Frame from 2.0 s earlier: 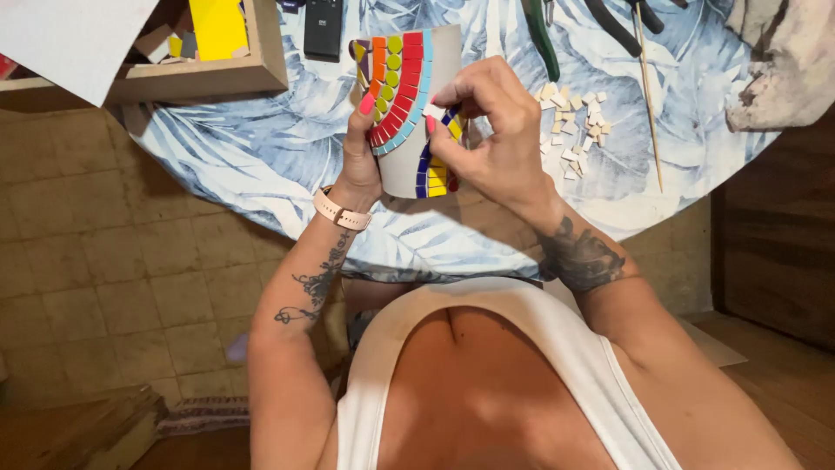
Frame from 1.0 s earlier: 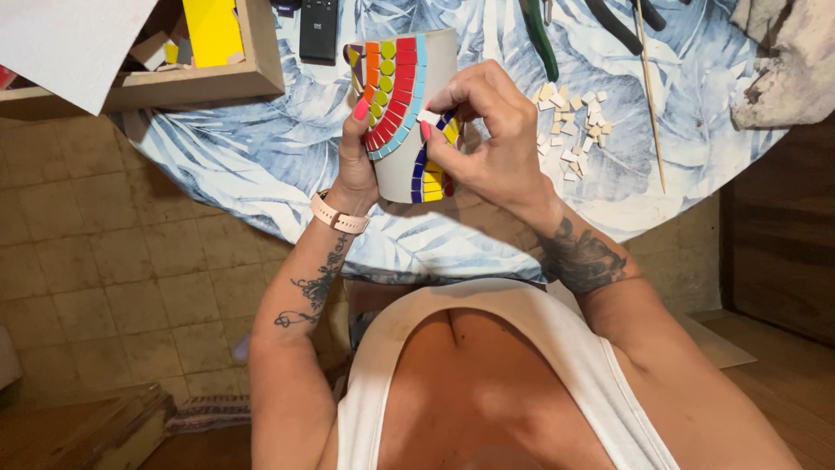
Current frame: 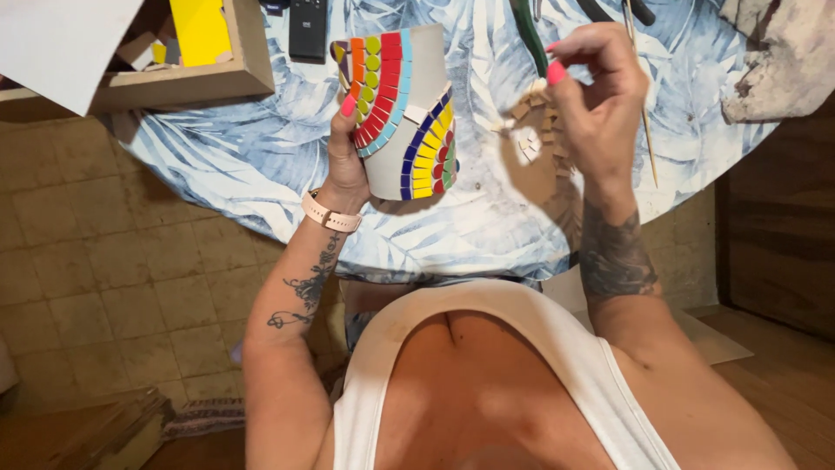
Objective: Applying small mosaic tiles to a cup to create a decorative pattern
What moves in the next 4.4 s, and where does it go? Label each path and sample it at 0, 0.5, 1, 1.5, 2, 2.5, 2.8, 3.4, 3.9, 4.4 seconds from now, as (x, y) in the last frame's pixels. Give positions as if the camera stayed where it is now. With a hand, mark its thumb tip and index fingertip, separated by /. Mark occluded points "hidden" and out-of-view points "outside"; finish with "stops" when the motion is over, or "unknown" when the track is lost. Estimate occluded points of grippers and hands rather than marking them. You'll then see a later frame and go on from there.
mosaic-decorated cup: (398, 112) (400, 109) (398, 111) (391, 116) (376, 103) (368, 99) (368, 102) (365, 101) stops
small white mosaic tile: (416, 114) (411, 111) (411, 113) (401, 109) (381, 95) (373, 91) (375, 93) (370, 92) stops
small white mosaic tile: hidden hidden hidden hidden (403, 15) (374, 33) (367, 48) (362, 54) (361, 49) (356, 56)
left hand: (349, 117)/(398, 78) (348, 110)/(383, 74) (343, 117)/(400, 80) (336, 112)/(391, 77) (308, 99)/(375, 62) (309, 102)/(356, 60) (310, 104)/(354, 62) (302, 102)/(361, 61) (303, 105)/(362, 62) (297, 98)/(359, 59)
right hand: (554, 64)/(558, 51) (592, 75)/(581, 78) (527, 112)/(528, 109) (455, 45)/(464, 28) (407, 30)/(401, 2) (385, 49)/(375, 23) (377, 57)/(368, 38) (366, 57)/(367, 45) (371, 52)/(366, 37) (366, 61)/(356, 42)

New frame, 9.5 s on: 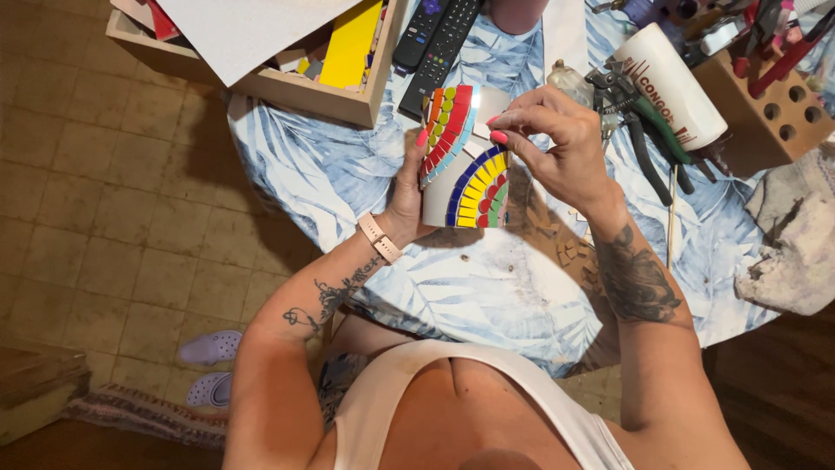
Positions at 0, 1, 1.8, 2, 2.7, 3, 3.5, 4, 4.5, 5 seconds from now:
right hand: (496, 130)/(492, 120) (495, 131)/(491, 121) (495, 134)/(487, 122) (497, 133)/(485, 124) (494, 136)/(483, 128) (490, 139)/(482, 128) (490, 138)/(483, 127) (489, 139)/(481, 129) (517, 140)/(486, 127) (514, 133)/(484, 130)

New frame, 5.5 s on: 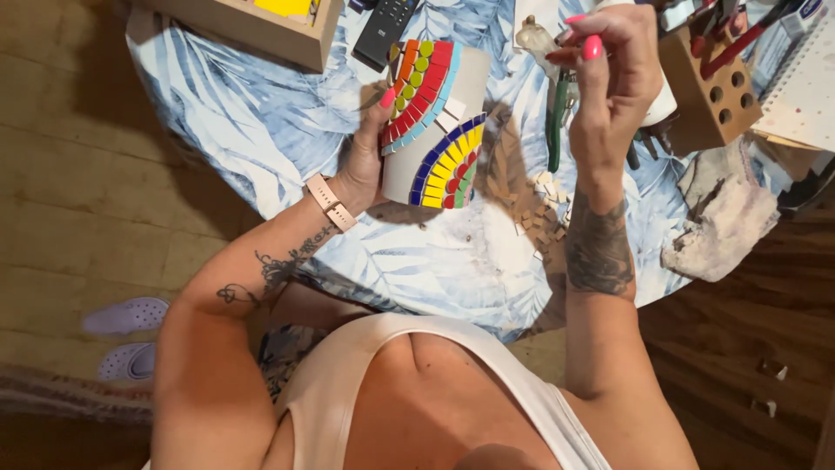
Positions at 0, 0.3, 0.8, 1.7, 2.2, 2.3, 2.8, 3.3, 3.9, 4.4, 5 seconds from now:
mosaic-decorated cup: (434, 124) (431, 121) (432, 120) (448, 152) (432, 142) (431, 141) (429, 140) (434, 142) (438, 147) (437, 145) (444, 148)
small white mosaic tile: (446, 121) (442, 118) (441, 116) (456, 152) (444, 144) (442, 141) (442, 141) (447, 143) (453, 150) (453, 143) (498, 173)
small white mosaic tile: (455, 107) (450, 103) (450, 102) (466, 139) (454, 125) (452, 124) (453, 118) hidden hidden hidden hidden
left hand: (385, 106)/(441, 98) (384, 104)/(433, 93) (373, 97)/(429, 92) (405, 119)/(457, 119) (391, 109)/(443, 114) (388, 107)/(445, 110) (388, 112)/(442, 110) (392, 116)/(440, 114) (400, 118)/(440, 118) (401, 116)/(440, 119) (402, 124)/(453, 121)
right hand: (594, 37)/(574, 30) (584, 42)/(565, 32) (575, 49)/(563, 39) (527, 153)/(526, 142) (449, 130)/(463, 112) (449, 127)/(461, 110) (448, 117)/(458, 109) (492, 95)/(493, 66) (453, 151)/(472, 130) (456, 145)/(470, 141) (518, 151)/(532, 137)

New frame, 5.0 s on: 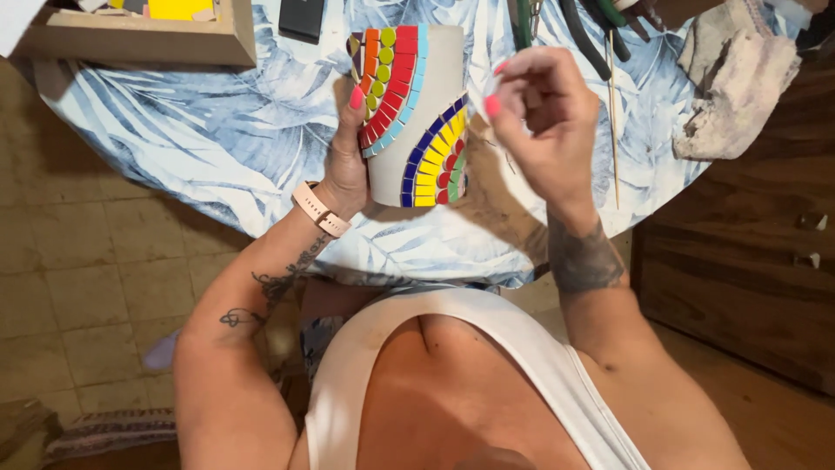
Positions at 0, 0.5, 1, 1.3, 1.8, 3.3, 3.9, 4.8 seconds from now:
mosaic-decorated cup: (412, 115) (416, 115) (407, 117) (394, 159) (373, 219) (381, 219) stops
small white mosaic tile: (479, 124) (518, 132) (523, 115) (483, 132) (392, 171) (366, 169) (365, 162) (366, 155)
left hand: (358, 106)/(414, 79) (361, 109)/(419, 81) (352, 106)/(414, 77) (329, 165)/(384, 113) (308, 225)/(354, 168) (312, 196)/(367, 161) (313, 200)/(365, 172) (318, 197)/(365, 170)
right hand: (494, 95)/(504, 76) (515, 147)/(512, 119) (520, 124)/(521, 92) (545, 71)/(540, 61) (392, 183)/(381, 155) (366, 184)/(351, 157) (367, 174)/(353, 150) (370, 171)/(353, 144)

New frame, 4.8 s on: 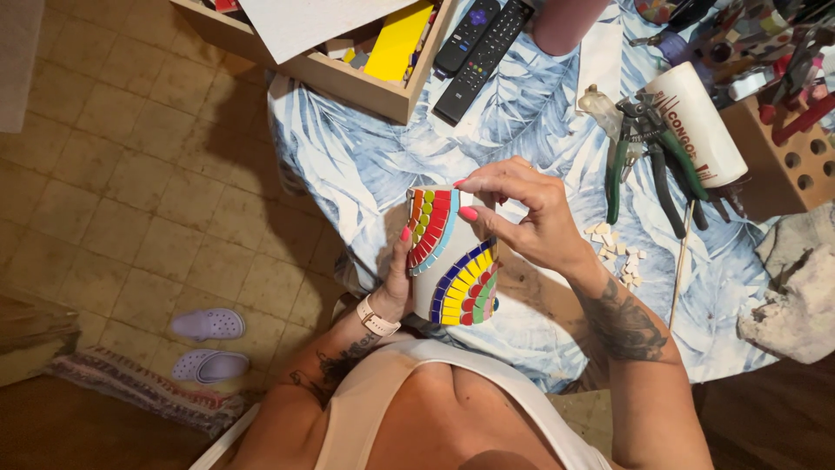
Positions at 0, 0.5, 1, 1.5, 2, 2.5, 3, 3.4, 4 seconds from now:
left hand: (416, 218)/(454, 219) (416, 216)/(455, 217) (412, 222)/(452, 217) (412, 214)/(454, 210) (410, 217)/(453, 207) (405, 235)/(452, 219) (407, 241)/(477, 227) (414, 240)/(501, 249) (409, 238)/(485, 231)
right hand: (465, 211)/(462, 187) (464, 210)/(461, 187) (460, 213)/(460, 188) (461, 210)/(461, 187) (461, 209)/(460, 187) (472, 209)/(470, 179) (654, 228)/(660, 208) (650, 281)/(654, 275) (563, 257)/(582, 263)

